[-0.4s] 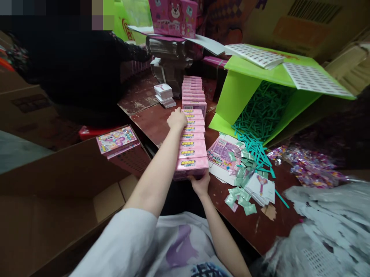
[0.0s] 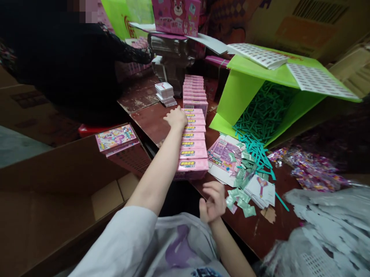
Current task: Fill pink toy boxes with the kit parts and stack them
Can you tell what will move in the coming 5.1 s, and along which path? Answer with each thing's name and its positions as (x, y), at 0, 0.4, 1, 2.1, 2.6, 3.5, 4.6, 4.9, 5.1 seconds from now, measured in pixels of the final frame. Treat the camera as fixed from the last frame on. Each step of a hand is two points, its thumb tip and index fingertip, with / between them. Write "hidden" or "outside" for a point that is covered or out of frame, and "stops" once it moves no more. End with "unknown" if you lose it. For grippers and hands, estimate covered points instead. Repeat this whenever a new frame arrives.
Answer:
batch of pink toy boxes: (193, 143) (193, 141) (193, 143) (195, 153) (194, 149) (191, 150) (187, 149) (189, 147) (191, 152)
left hand: (181, 109)/(181, 109) (181, 109)/(182, 110) (181, 109)/(182, 111) (179, 113)/(180, 110) (180, 112)/(181, 112) (181, 112)/(181, 110) (173, 107)/(182, 116) (175, 113)/(182, 117) (172, 113)/(178, 118)
right hand: (196, 193)/(200, 185) (191, 166)/(190, 170) (195, 161)/(196, 167) (199, 136)/(202, 137) (198, 122)/(199, 120) (194, 126)/(193, 115) unknown

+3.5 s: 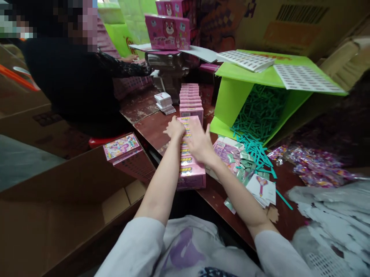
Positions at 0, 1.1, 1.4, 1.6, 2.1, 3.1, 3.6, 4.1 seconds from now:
batch of pink toy boxes: (190, 154) (187, 153) (188, 151) (190, 156) (198, 155) (152, 119) (141, 115) (130, 111)
left hand: (177, 120)/(178, 118) (170, 115)/(180, 123) (173, 121)/(180, 124) (170, 121)/(176, 125) (177, 131)/(177, 132) (131, 120)/(136, 122) (102, 115)/(118, 112) (105, 117)/(107, 114)

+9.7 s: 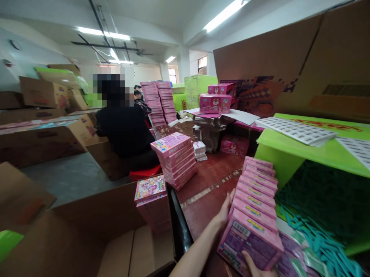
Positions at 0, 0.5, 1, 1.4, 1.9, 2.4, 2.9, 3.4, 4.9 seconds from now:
batch of pink toy boxes: (254, 215) (252, 208) stops
white sticker sheet: (357, 150) (357, 150) (357, 150) (357, 150) outside outside outside (285, 257) (217, 258)
left hand: (229, 192)/(237, 187) (220, 191)/(232, 190) (227, 219)/(232, 212) (251, 269)/(247, 259) (219, 234)/(219, 227) (230, 245)/(233, 242) (242, 256)/(246, 245) (249, 232)/(241, 211) (193, 204)/(192, 206)

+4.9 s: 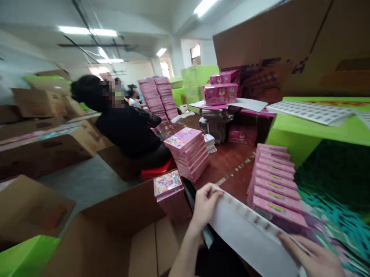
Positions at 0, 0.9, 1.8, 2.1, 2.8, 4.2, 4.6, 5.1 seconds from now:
white sticker sheet: (251, 235) (254, 227) (251, 226) (253, 229) (246, 227) (239, 228) (237, 228) (233, 226)
left hand: (220, 191)/(220, 193) (225, 185)/(222, 186) (234, 200)/(229, 197) (232, 200)/(227, 197) (227, 201)/(221, 199) (223, 203)/(218, 199) stops

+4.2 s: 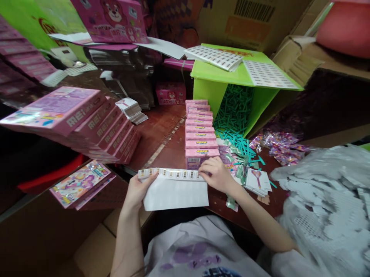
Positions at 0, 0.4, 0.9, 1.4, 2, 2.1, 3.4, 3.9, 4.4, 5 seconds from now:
batch of pink toy boxes: (200, 135) (200, 135) (200, 135) (200, 135) (200, 136) (200, 135) (200, 147) (199, 148) (199, 152) (199, 152)
white sticker sheet: (175, 189) (176, 187) (173, 188) (173, 188) (203, 189) (204, 187) (183, 139) (175, 110) (182, 109) (184, 136)
left hand: (159, 174)/(155, 173) (159, 173)/(156, 172) (157, 174)/(153, 174) (153, 174)/(151, 173) (183, 166)/(181, 166) (181, 168)/(179, 168) (174, 141)/(178, 137) (174, 116)/(178, 112) (171, 117)/(175, 115) (168, 126)/(165, 126)
right hand: (199, 173)/(199, 175) (207, 146)/(209, 146) (204, 145)/(202, 140) (205, 162)/(203, 160) (204, 167)/(205, 158) unknown

